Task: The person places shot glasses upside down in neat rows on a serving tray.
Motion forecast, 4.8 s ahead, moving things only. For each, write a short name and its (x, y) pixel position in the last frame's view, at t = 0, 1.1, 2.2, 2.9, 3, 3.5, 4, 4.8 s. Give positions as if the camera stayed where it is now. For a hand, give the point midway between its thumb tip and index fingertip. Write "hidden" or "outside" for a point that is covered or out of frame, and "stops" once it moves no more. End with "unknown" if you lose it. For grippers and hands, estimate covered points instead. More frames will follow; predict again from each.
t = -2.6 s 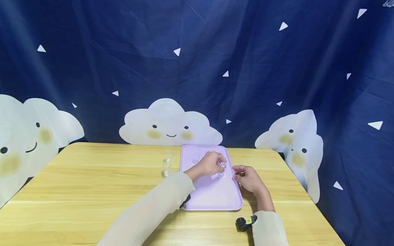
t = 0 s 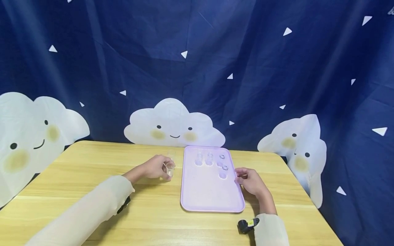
clear shot glass: (169, 171) (170, 171) (177, 165) (191, 163) (192, 161) (196, 159) (203, 162) (209, 167)
left hand: (170, 175) (169, 176) (175, 168) (187, 165) (188, 165) (196, 161) (204, 163) (211, 167)

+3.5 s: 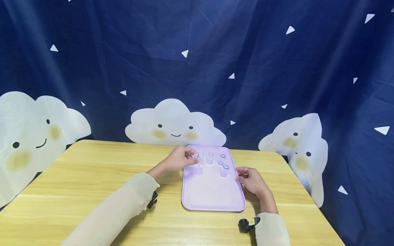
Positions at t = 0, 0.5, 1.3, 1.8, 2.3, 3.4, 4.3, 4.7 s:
clear shot glass: (197, 158) (204, 161) (210, 166) (213, 170) stops
left hand: (197, 160) (205, 162) (212, 166) (214, 167) (215, 168) (186, 149) (174, 154) (172, 161)

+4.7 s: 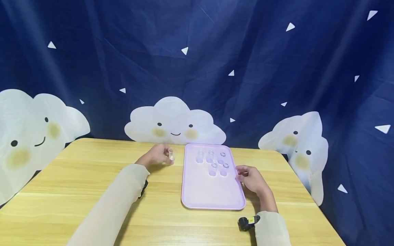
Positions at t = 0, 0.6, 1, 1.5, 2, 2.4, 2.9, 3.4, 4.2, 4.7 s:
clear shot glass: (171, 155) (171, 154) (175, 152) (183, 151) (189, 152) (189, 153) (190, 156) (191, 156) (197, 159) (200, 163)
left hand: (171, 160) (173, 159) (177, 158) (182, 160) (185, 163) (184, 162) (187, 164) (190, 161) (197, 159) (200, 163)

